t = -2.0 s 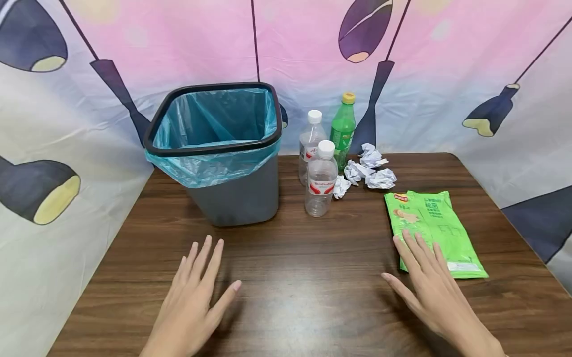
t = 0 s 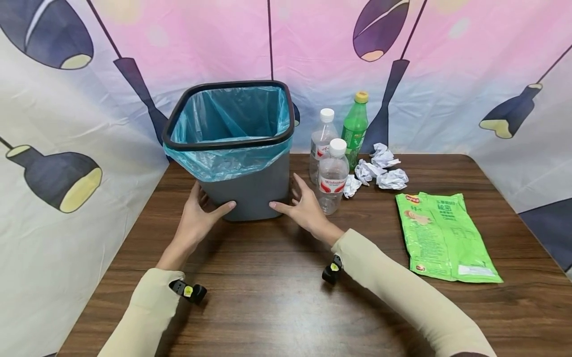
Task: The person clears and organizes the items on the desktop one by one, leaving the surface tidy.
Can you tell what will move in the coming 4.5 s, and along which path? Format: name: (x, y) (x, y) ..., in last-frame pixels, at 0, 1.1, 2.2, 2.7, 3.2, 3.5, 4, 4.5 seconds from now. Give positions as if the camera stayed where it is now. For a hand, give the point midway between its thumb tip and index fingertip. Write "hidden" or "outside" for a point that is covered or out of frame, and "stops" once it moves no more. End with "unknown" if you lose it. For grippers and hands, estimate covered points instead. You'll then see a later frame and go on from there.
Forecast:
left hand: (209, 187) (212, 191) (206, 198) (177, 184) (161, 154) (164, 133) (192, 119) (198, 128)
right hand: (276, 187) (275, 190) (286, 201) (301, 212) (309, 223) (315, 227) (328, 230) (347, 222)

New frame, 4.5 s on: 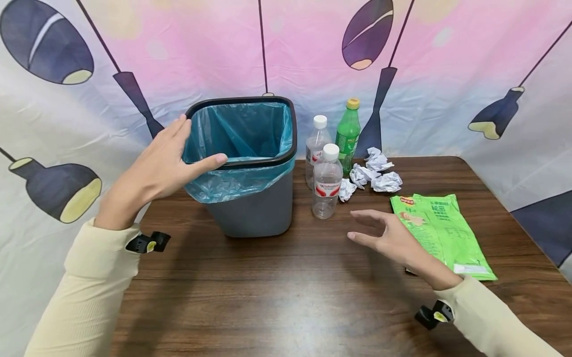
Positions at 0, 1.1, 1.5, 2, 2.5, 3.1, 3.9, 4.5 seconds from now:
green snack bag: (442, 235) (442, 235) (442, 235) (442, 235) (442, 235) (434, 235) (429, 232) (426, 233)
right hand: (343, 224) (405, 203) (433, 210) (448, 223) (445, 235) (441, 238) (437, 236) (441, 233)

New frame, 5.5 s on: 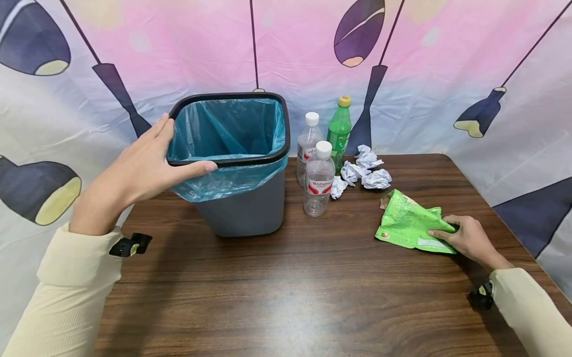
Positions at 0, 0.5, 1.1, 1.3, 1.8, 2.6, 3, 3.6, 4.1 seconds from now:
green snack bag: (414, 224) (415, 220) (422, 204) (425, 198) (433, 180) (419, 121) (393, 92) (339, 79) (283, 84)
right hand: (434, 235) (431, 231) (447, 220) (449, 213) (450, 187) (438, 123) (415, 95) (363, 83) (312, 89)

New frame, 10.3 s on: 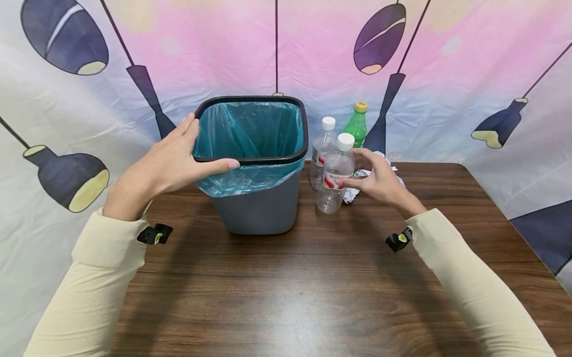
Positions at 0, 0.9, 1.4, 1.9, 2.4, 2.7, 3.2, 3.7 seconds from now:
clear water bottle with red label: (336, 176) (364, 125) (377, 101) (377, 80) (366, 73) (351, 73) (328, 81) (314, 89)
right hand: (337, 167) (364, 120) (381, 96) (385, 80) (372, 72) (358, 75) (334, 82) (322, 87)

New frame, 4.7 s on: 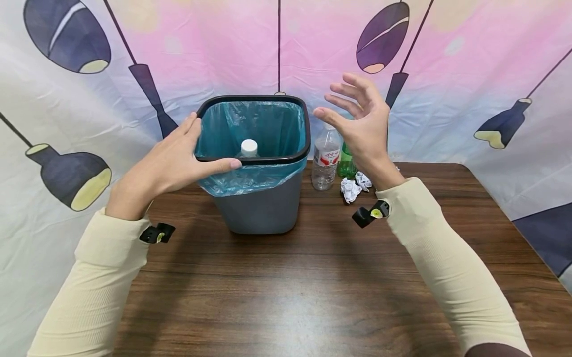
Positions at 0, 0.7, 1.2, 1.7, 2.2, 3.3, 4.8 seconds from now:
right hand: (322, 92) (345, 105) (364, 123) (375, 142) (381, 161) (384, 184) (389, 189)

